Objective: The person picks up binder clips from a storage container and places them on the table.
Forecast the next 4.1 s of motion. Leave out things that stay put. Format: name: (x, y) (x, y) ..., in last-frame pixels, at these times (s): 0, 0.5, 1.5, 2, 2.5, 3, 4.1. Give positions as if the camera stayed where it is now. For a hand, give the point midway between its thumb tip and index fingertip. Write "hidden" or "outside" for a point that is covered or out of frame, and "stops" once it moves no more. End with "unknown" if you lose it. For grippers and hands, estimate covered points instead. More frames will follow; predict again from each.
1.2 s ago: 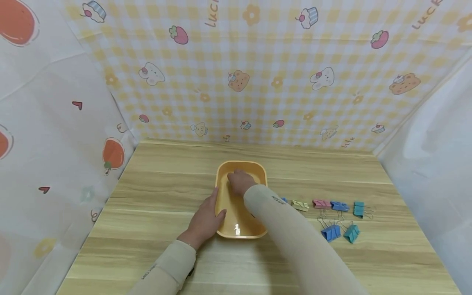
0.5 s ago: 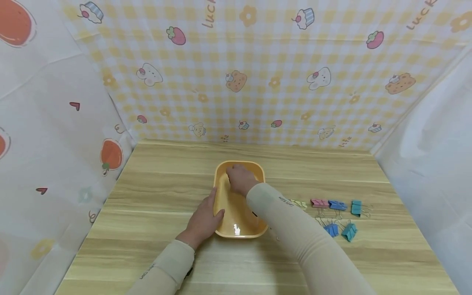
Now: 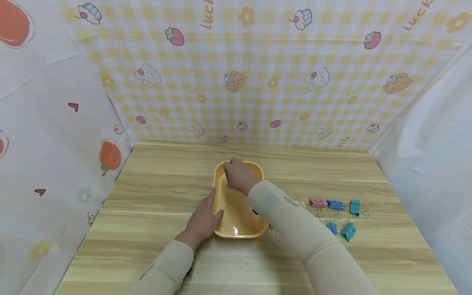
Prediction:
blue binder clip: (226, 173) (231, 170) (249, 164) (266, 163) (287, 165) (308, 169) hidden
right hand: (224, 178) (227, 172) (244, 162) (260, 162) (282, 164) (303, 167) unknown

